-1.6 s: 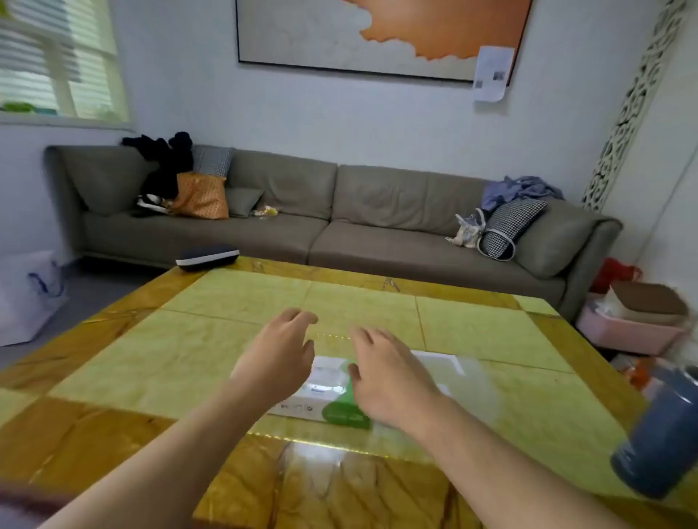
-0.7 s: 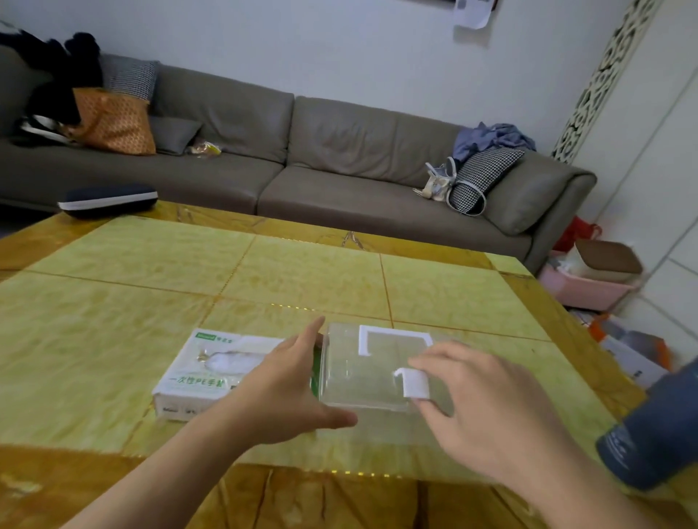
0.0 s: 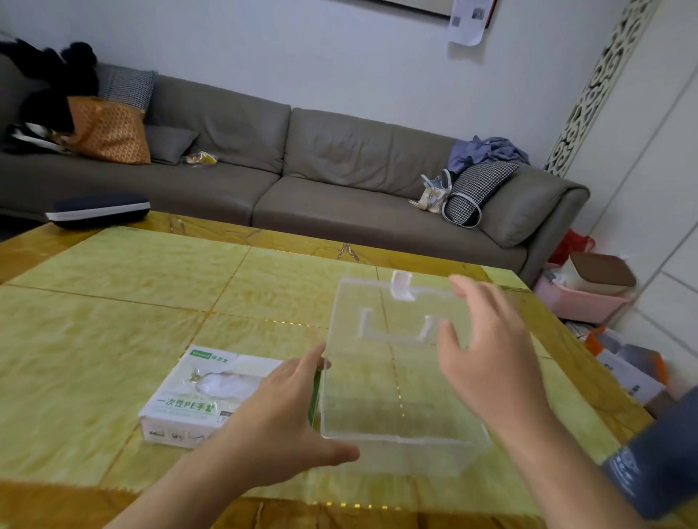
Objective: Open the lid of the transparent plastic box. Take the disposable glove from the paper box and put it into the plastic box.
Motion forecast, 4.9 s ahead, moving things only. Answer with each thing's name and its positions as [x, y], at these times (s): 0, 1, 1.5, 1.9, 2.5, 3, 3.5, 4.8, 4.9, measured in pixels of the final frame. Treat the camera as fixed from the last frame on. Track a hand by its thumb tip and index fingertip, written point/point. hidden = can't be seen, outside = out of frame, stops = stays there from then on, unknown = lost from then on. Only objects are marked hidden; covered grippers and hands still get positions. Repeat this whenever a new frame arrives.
transparent plastic box with hinged lid: [398, 384] [373, 397] [396, 415] stops
clear disposable glove: hidden hidden [219, 398] [218, 400] [231, 403] [245, 398] [285, 306] [329, 324] [339, 326]
left hand: [364, 451]/[324, 328] [202, 393]/[219, 364] [207, 383]/[211, 388] [224, 421]/[225, 377] [220, 425]/[219, 378] [217, 417]/[218, 371] [235, 344]/[242, 313] [293, 379]/[304, 363] [303, 375]/[310, 357]
right hand: [450, 316]/[454, 285] [414, 356]/[425, 327] [245, 405]/[219, 398] [236, 367]/[229, 384] [249, 376]/[241, 383] [289, 370]/[279, 378] [331, 312]/[325, 310] [363, 341]/[361, 339] [376, 360]/[378, 346]

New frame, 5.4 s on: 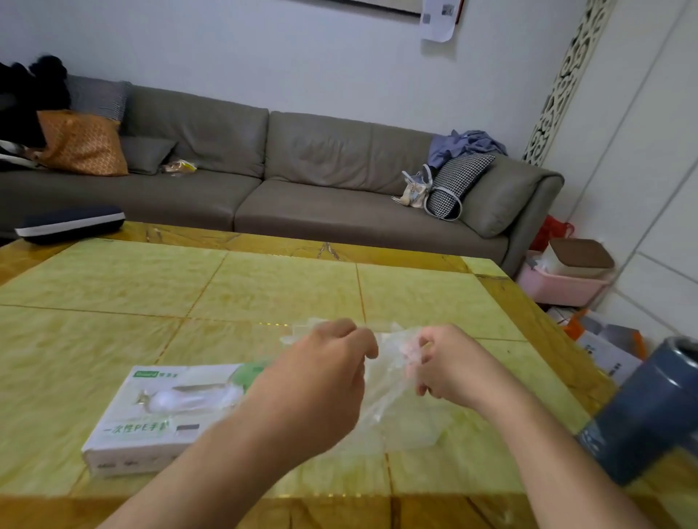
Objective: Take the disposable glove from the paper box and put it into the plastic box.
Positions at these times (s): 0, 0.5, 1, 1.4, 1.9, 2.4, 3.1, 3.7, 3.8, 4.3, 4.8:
clear disposable glove: [376, 376] [394, 387] [390, 411] [383, 418] [367, 433] [352, 443] hidden hidden hidden hidden hidden
clear disposable glove: hidden hidden hidden hidden hidden hidden hidden hidden hidden [204, 410] [190, 374]
left hand: [361, 351]/[381, 342] [378, 386]/[386, 369] [370, 407]/[398, 392] [389, 442]/[383, 408] [345, 424]/[384, 397] [328, 415]/[347, 403] [189, 384]/[190, 393] [180, 395]/[193, 395] [185, 406]/[203, 398] [189, 386]/[185, 401] [180, 325]/[195, 334]
right hand: [424, 368]/[410, 371] [432, 378]/[426, 381] [437, 386]/[431, 387] [420, 348]/[396, 352] [399, 417]/[399, 425] [394, 424]/[391, 430] [317, 382]/[290, 379] [230, 445]/[213, 412] [226, 445]/[210, 416] [226, 449]/[218, 415] [226, 452]/[213, 401]

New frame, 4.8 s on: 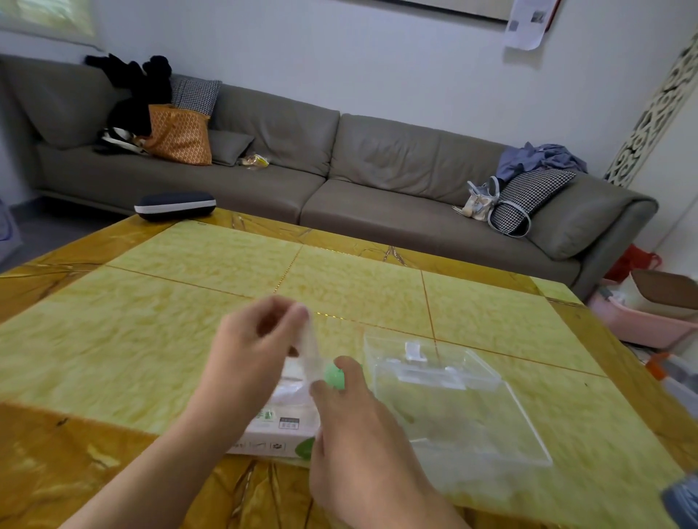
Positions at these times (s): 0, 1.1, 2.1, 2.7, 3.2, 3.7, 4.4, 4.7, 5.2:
clear disposable glove: [305, 354] [380, 372] [345, 358] [354, 371] [394, 426] [439, 395] [471, 433] [473, 435] [442, 444]
left hand: [300, 310]/[311, 320] [384, 368]/[371, 349] [313, 318]/[331, 311] [319, 317]/[333, 317] [373, 375]/[373, 398] [300, 284]/[304, 291] [434, 423]/[453, 426] [456, 456]/[456, 434] [429, 451]/[451, 418]
right hand: [325, 431]/[314, 382] [385, 352]/[389, 356] [436, 318]/[426, 317] [426, 343]/[430, 349] [427, 344]/[415, 304] [508, 354]/[507, 365] [508, 392]/[505, 396] [520, 390]/[506, 377] [478, 445]/[462, 444]

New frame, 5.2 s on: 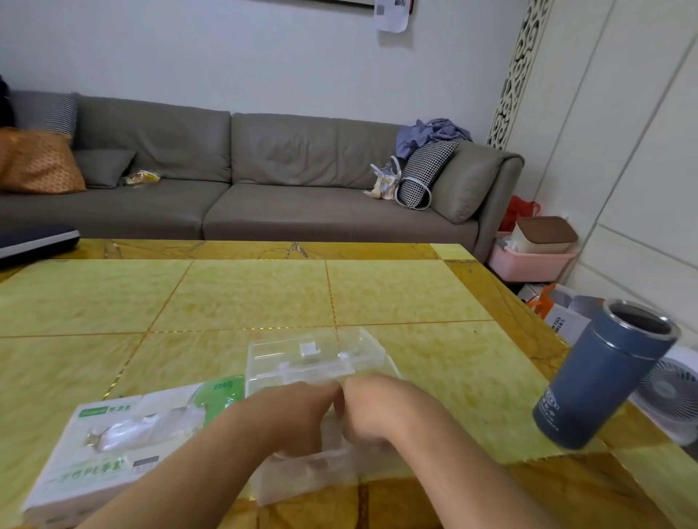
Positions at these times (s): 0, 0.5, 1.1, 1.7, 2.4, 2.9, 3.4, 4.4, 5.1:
clear disposable glove: hidden hidden hidden [160, 423] [144, 366] [186, 362] [240, 315] [259, 317] [333, 425]
left hand: [320, 442]/[342, 402] [290, 420]/[300, 417] [147, 377]/[165, 372] [147, 406]/[144, 418] [104, 333]/[119, 345] [174, 383]/[165, 368] [161, 370]/[151, 318] [199, 333]/[197, 321] [274, 378]/[321, 381]
right hand: [363, 422]/[354, 424] [366, 421]/[358, 397] [311, 382]/[294, 386] [179, 465]/[169, 452] [187, 446]/[167, 435] [178, 340]/[184, 349] [282, 318]/[256, 321] [333, 298]/[328, 292] [397, 387]/[373, 407]

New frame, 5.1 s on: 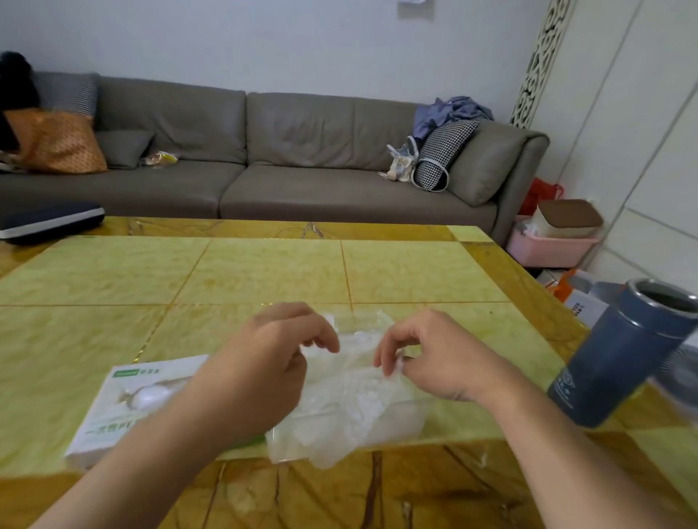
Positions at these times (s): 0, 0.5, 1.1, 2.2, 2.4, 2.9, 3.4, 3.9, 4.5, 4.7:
clear disposable glove: hidden hidden hidden hidden hidden [202, 395] [188, 410] [199, 395] [189, 344] [196, 320]
clear disposable glove: hidden hidden hidden hidden hidden hidden hidden hidden [144, 362] [146, 345]
left hand: [294, 345]/[339, 348] [356, 396]/[355, 374] [338, 394]/[351, 379] [183, 388]/[173, 391] [182, 383]/[176, 394] [195, 366]/[197, 377] [202, 353]/[204, 363] [204, 366]/[202, 382] [143, 312]/[164, 345] [141, 311]/[168, 344]
right hand: [412, 359]/[388, 377] [412, 373]/[392, 391] [359, 378]/[356, 391] [284, 358]/[254, 328] [220, 413]/[203, 398] [218, 422]/[206, 409] [225, 425]/[214, 410] [216, 433]/[209, 423] [211, 417]/[201, 403] [234, 381]/[224, 372]

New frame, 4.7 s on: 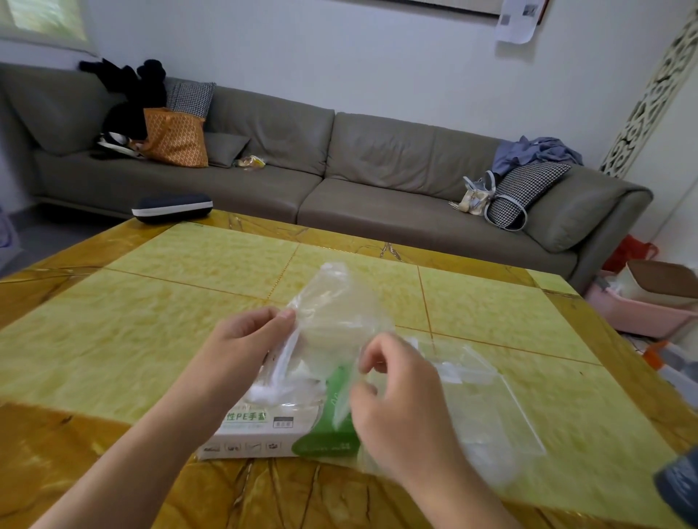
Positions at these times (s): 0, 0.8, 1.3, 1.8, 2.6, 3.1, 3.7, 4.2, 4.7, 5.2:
clear disposable glove: [333, 327] [349, 338] [418, 367] [432, 390] [466, 403] [460, 423] [438, 438] hidden hidden hidden
clear disposable glove: [305, 344] [295, 337] [262, 388] [267, 382] [267, 382] [267, 382] [267, 382] [246, 368] [339, 377] [425, 360]
left hand: [293, 310]/[302, 343] [272, 301]/[279, 328] [252, 308]/[248, 350] [225, 271]/[235, 265] [447, 376]/[458, 383] [445, 442]/[433, 420] [445, 436]/[431, 420] [345, 383]/[303, 372] [341, 329]/[361, 346] [369, 377]/[397, 373]
right hand: [357, 391]/[353, 381] [402, 339]/[403, 344] [461, 342]/[455, 333] [485, 397]/[492, 376] [489, 378]/[493, 395] [517, 420]/[510, 421] [445, 424]/[444, 432] [479, 408]/[460, 406] [409, 345]/[402, 355] [458, 339]/[443, 353]

